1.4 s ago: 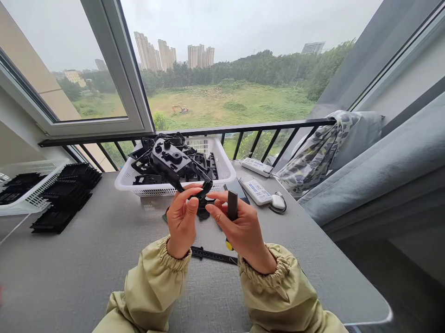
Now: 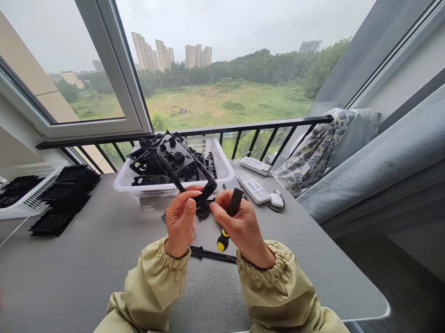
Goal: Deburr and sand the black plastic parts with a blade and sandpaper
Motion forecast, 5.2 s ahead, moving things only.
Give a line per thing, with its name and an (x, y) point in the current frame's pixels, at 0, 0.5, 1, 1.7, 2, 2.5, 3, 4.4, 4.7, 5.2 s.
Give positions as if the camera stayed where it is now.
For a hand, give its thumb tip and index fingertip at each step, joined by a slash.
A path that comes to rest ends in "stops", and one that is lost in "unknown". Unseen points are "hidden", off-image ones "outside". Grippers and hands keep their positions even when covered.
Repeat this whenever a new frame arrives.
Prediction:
black plastic frame part: (181, 166) (192, 167) (194, 168) (196, 171) (195, 174) (194, 177) (187, 176) (184, 186) (179, 186) (177, 183)
flat file with black and yellow handle: (230, 216) (233, 216) (233, 215) (239, 215) (239, 210) (229, 214) (227, 214) (231, 212) (249, 217) (254, 220)
left hand: (192, 199)/(198, 195) (200, 200)/(206, 197) (200, 199)/(206, 196) (203, 198)/(210, 195) (200, 195)/(203, 193) (187, 189)/(195, 197) (185, 193)/(199, 199) (183, 196)/(187, 195) (189, 200)/(188, 195) (195, 202)/(190, 198)
right hand: (210, 201)/(218, 209) (209, 203)/(205, 206) (210, 202)/(206, 203) (213, 204)/(211, 207) (219, 193)/(219, 198) (210, 193)/(209, 198) (209, 188)/(207, 197) (219, 194)/(209, 207) (209, 203)/(205, 200) (211, 201)/(207, 198)

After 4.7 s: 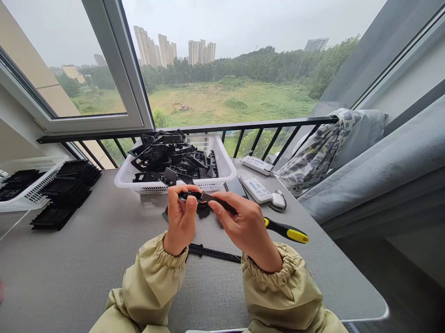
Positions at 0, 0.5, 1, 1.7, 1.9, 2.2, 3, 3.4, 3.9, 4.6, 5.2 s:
black plastic frame part: (181, 183) (179, 181) (185, 176) (185, 174) (194, 175) (216, 174) (246, 175) (237, 181) (211, 189) (210, 189) (206, 185)
flat file with black and yellow handle: (252, 216) (257, 219) (242, 212) (227, 217) (223, 221) (226, 217) (234, 219) (231, 219) (245, 220) (246, 222) (242, 217)
left hand: (191, 197)/(190, 193) (197, 199)/(192, 195) (193, 201)/(190, 196) (202, 209)/(193, 205) (195, 205)/(185, 203) (192, 197)/(189, 190) (192, 190)/(200, 193) (187, 186)/(192, 188) (188, 188)/(196, 192) (190, 187)/(197, 192) (190, 187)/(186, 186)
right hand: (211, 201)/(207, 198) (213, 199)/(209, 196) (219, 193)/(212, 195) (222, 189)/(210, 200) (218, 194)/(206, 204) (225, 199)/(212, 204) (219, 203)/(207, 203) (214, 203)/(205, 202) (205, 208)/(204, 205) (208, 205)/(206, 203) (211, 201)/(210, 200)

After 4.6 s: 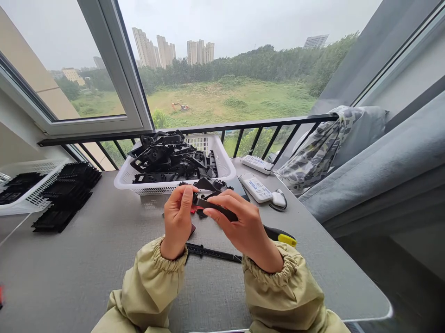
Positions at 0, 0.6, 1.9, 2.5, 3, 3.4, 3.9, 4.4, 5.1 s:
black plastic frame part: (209, 190) (204, 186) (212, 174) (205, 174) (205, 176) (210, 179) (209, 178) (208, 183) (208, 183)
flat file with black and yellow handle: (245, 222) (241, 217) (232, 211) (242, 217) (243, 222) (244, 220) (248, 221) (256, 225) (250, 224)
left hand: (188, 188)/(196, 192) (188, 188)/(185, 187) (200, 197)/(186, 198) (195, 203)/(193, 203) (190, 202)/(189, 201) (193, 192)/(179, 198) (195, 204)/(184, 200) (196, 207)/(191, 207) (193, 205)/(185, 205)
right hand: (206, 206)/(205, 204) (209, 202)/(209, 201) (212, 196)/(213, 193) (211, 200)/(210, 201) (205, 208)/(205, 207) (210, 203)/(211, 203) (209, 206)/(210, 205) (212, 209)/(213, 213) (210, 207)/(211, 209)

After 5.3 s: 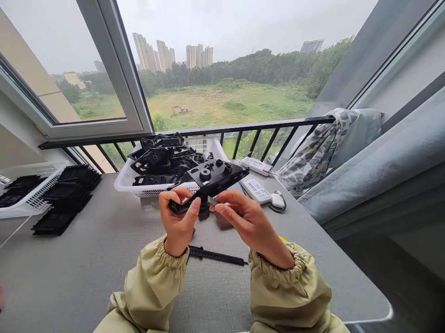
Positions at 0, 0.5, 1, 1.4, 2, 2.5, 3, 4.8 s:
black plastic frame part: (211, 180) (214, 177) (208, 179) (203, 181) (203, 180) (200, 179) (189, 176) (172, 194)
flat file with black and yellow handle: (245, 220) (238, 214) (233, 216) (235, 217) (243, 222) (238, 213) (236, 211) (233, 215)
left hand: (197, 199)/(180, 204) (187, 192)/(171, 182) (198, 195)/(172, 194) (200, 201)/(178, 205) (200, 202)/(179, 205) (190, 194)/(165, 191) (178, 190)/(151, 178) (199, 204)/(192, 200)
right hand: (214, 204)/(215, 204) (222, 195)/(216, 194) (208, 201)/(207, 200) (208, 202)/(204, 204) (208, 205)/(204, 209) (223, 194)/(216, 194) (233, 188)/(220, 188) (209, 200)/(203, 201)

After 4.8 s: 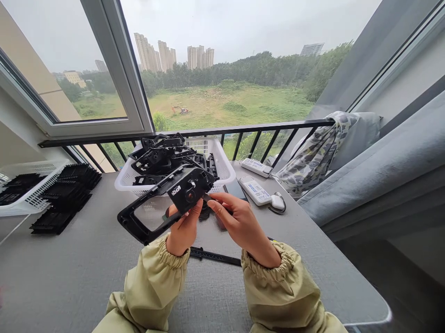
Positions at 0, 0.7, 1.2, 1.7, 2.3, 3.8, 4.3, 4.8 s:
black plastic frame part: (172, 194) (174, 187) (167, 188) (161, 198) (157, 207) (161, 211) (161, 211) (160, 208)
flat file with black and yellow handle: (233, 216) (233, 210) (230, 216) (233, 215) (235, 212) (238, 207) (239, 207) (242, 207)
left hand: (199, 204)/(192, 201) (196, 192)/(192, 197) (199, 192)/(194, 190) (200, 197)/(197, 186) (202, 202)/(200, 189) (207, 209)/(200, 198) (209, 213)/(205, 201) (207, 207)/(201, 196)
right hand: (209, 201)/(203, 202) (215, 196)/(210, 187) (208, 202)/(200, 194) (210, 200)/(212, 198) (211, 199)/(212, 197) (216, 199)/(213, 204) (217, 200)/(215, 206) (218, 198)/(217, 205)

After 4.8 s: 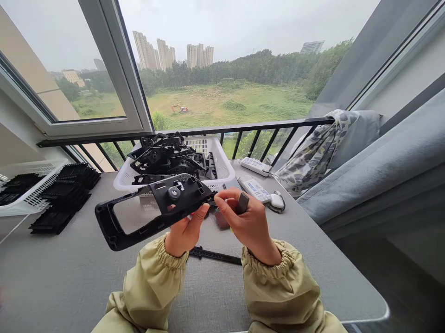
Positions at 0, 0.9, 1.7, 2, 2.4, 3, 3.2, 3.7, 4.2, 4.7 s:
black plastic frame part: (159, 207) (171, 186) (154, 232) (146, 243) (149, 239) (152, 243) (151, 244) (148, 247) (176, 244) (163, 241)
flat file with black and yellow handle: (241, 206) (232, 214) (229, 268) (225, 255) (225, 285) (230, 281) (230, 283) (233, 283) (222, 299) (220, 306)
left hand: (206, 207)/(200, 196) (205, 199)/(190, 181) (184, 249)/(179, 237) (175, 262)/(171, 245) (177, 253)/(178, 247) (193, 257)/(194, 257) (194, 257)/(194, 256) (192, 257)/(191, 256) (184, 262)/(187, 255) (187, 268)/(187, 256)
right hand: (217, 197)/(216, 204) (208, 199)/(206, 200) (211, 249)/(203, 243) (218, 244)/(204, 240) (215, 283)/(212, 281) (218, 274)/(214, 266) (216, 274)/(212, 267) (220, 273)/(215, 267) (213, 286)/(210, 281) (211, 290)/(210, 300)

